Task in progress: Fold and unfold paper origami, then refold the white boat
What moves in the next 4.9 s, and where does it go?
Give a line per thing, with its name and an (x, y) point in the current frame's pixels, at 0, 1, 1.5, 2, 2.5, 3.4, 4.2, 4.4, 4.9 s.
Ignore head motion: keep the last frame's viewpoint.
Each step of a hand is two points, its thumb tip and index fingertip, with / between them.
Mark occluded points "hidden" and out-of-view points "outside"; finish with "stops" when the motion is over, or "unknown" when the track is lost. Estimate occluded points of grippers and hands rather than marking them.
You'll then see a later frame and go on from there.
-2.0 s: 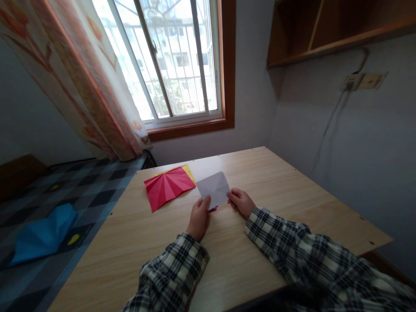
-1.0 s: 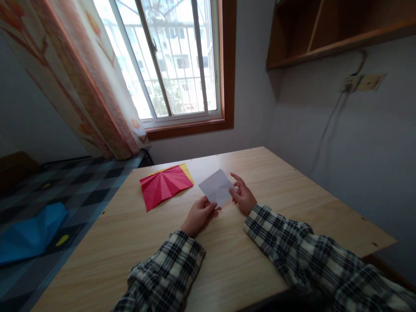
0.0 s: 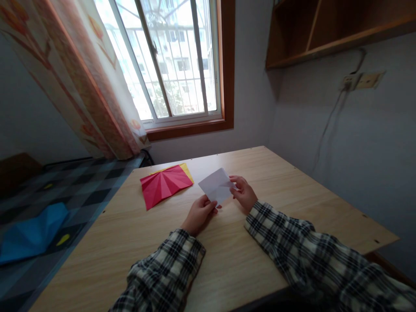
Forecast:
white origami paper: (216, 186) (217, 189) (217, 189) (215, 189) (216, 190) (221, 197) (221, 200) (221, 203) (220, 203)
left hand: (219, 202)/(219, 198) (218, 199)/(218, 198) (212, 190)/(216, 191) (215, 195)/(214, 191) (217, 197)/(214, 191) (221, 202)/(220, 197) (218, 199)/(218, 196) (218, 199)/(217, 200) (212, 193)/(213, 200)
right hand: (231, 189)/(228, 183) (231, 191)/(224, 188) (232, 192)/(225, 190) (232, 193)/(224, 192) (229, 187)/(234, 179) (225, 195)/(223, 191) (224, 196)/(222, 193) (223, 199)/(222, 197) (223, 199)/(221, 197)

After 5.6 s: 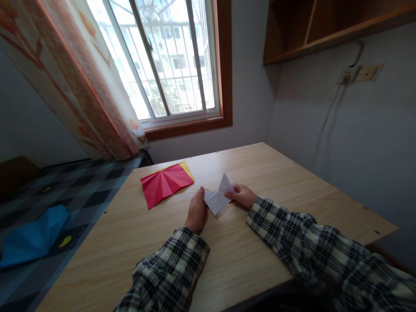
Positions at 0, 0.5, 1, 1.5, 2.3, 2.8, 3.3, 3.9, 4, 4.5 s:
white origami paper: (218, 198) (219, 196) (218, 194) (216, 193) (216, 185) (216, 186) (215, 188) stops
left hand: (204, 187)/(210, 196) (219, 195)/(219, 193) (216, 193)/(216, 190) (214, 191)/(215, 188) (216, 193)/(217, 193) (217, 193)/(218, 193) (217, 194)/(218, 194) (217, 193)/(219, 194) (217, 193)/(219, 194) (213, 189)/(218, 194)
right hand: (224, 195)/(222, 195) (224, 193)/(223, 194) (225, 189)/(225, 193) (227, 187)/(229, 192) (229, 181)/(231, 188) (228, 183)/(229, 186) (228, 188)/(223, 183) (231, 192)/(223, 188) (231, 191)/(223, 189) (228, 189)/(222, 191)

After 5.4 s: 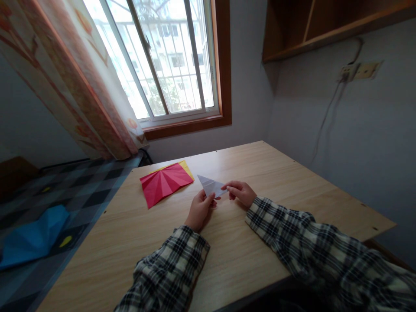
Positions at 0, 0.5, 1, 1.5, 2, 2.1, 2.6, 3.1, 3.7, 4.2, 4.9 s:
white origami paper: (213, 187) (214, 188) (219, 191) (220, 191) (218, 189) (218, 188) (218, 188) (216, 187) (215, 187) (213, 186) (211, 185)
left hand: (217, 192)/(218, 191) (218, 193)/(218, 194) (221, 195)/(219, 202) (222, 196)/(220, 203) (220, 194)/(219, 202) (219, 194)/(219, 201) (220, 194)/(219, 202) (217, 193)/(217, 199) (216, 192)/(217, 198) (214, 191)/(215, 196) (213, 190)/(214, 194)

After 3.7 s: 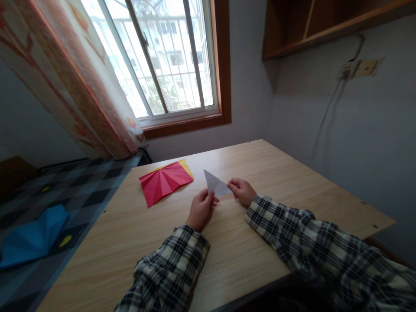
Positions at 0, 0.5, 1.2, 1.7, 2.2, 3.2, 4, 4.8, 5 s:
left hand: (216, 191)/(217, 196) (213, 190)/(215, 194) (213, 189)/(214, 193) (212, 188)/(213, 193) (212, 188)/(212, 192) (208, 186)/(209, 190) (203, 186)/(205, 190) (212, 187)/(214, 194) (212, 188)/(214, 194)

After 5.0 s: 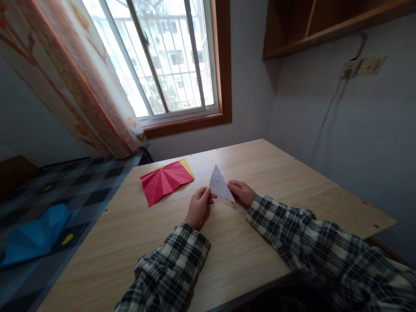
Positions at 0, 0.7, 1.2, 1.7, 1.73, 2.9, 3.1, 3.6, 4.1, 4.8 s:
white origami paper: (219, 185) (220, 186) (221, 187) (223, 188) (223, 188) (227, 191) (227, 192) (232, 196) (229, 195) (228, 190)
left hand: (213, 187)/(215, 193) (212, 187)/(214, 191) (214, 188)/(215, 195) (214, 189)/(216, 195) (214, 188)/(216, 195) (218, 191)/(220, 196) (217, 190)/(219, 195) (220, 191)/(221, 202) (217, 188)/(221, 191) (221, 192)/(217, 184)
right hand: (226, 184)/(228, 194) (225, 185)/(222, 191) (226, 185)/(223, 188) (227, 185)/(223, 186) (227, 185)/(223, 186) (225, 191)/(223, 185) (226, 192)/(222, 186) (224, 193)/(225, 195) (228, 192)/(225, 192) (231, 188)/(227, 184)

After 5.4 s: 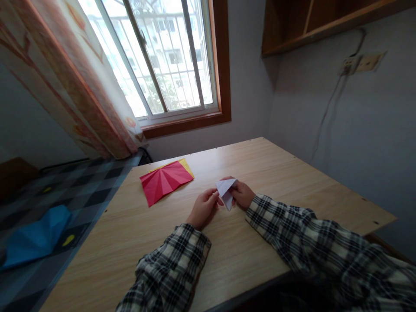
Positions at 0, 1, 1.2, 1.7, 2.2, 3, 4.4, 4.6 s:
white origami paper: (226, 191) (223, 201) (222, 199) (220, 197) (222, 197) (220, 199) (224, 201) (224, 201)
left hand: (222, 192)/(226, 196) (216, 189)/(219, 196) (216, 188)/(217, 197) (214, 187)/(215, 196) (220, 190)/(221, 191) (217, 189)/(217, 197) (220, 191)/(219, 200) (219, 191)/(218, 201)
right hand: (228, 191)/(219, 184) (226, 194)/(215, 188) (227, 192)/(217, 180) (222, 189)/(222, 192) (221, 191)/(226, 193) (222, 188)/(228, 199) (223, 188)/(228, 195) (223, 188)/(228, 196)

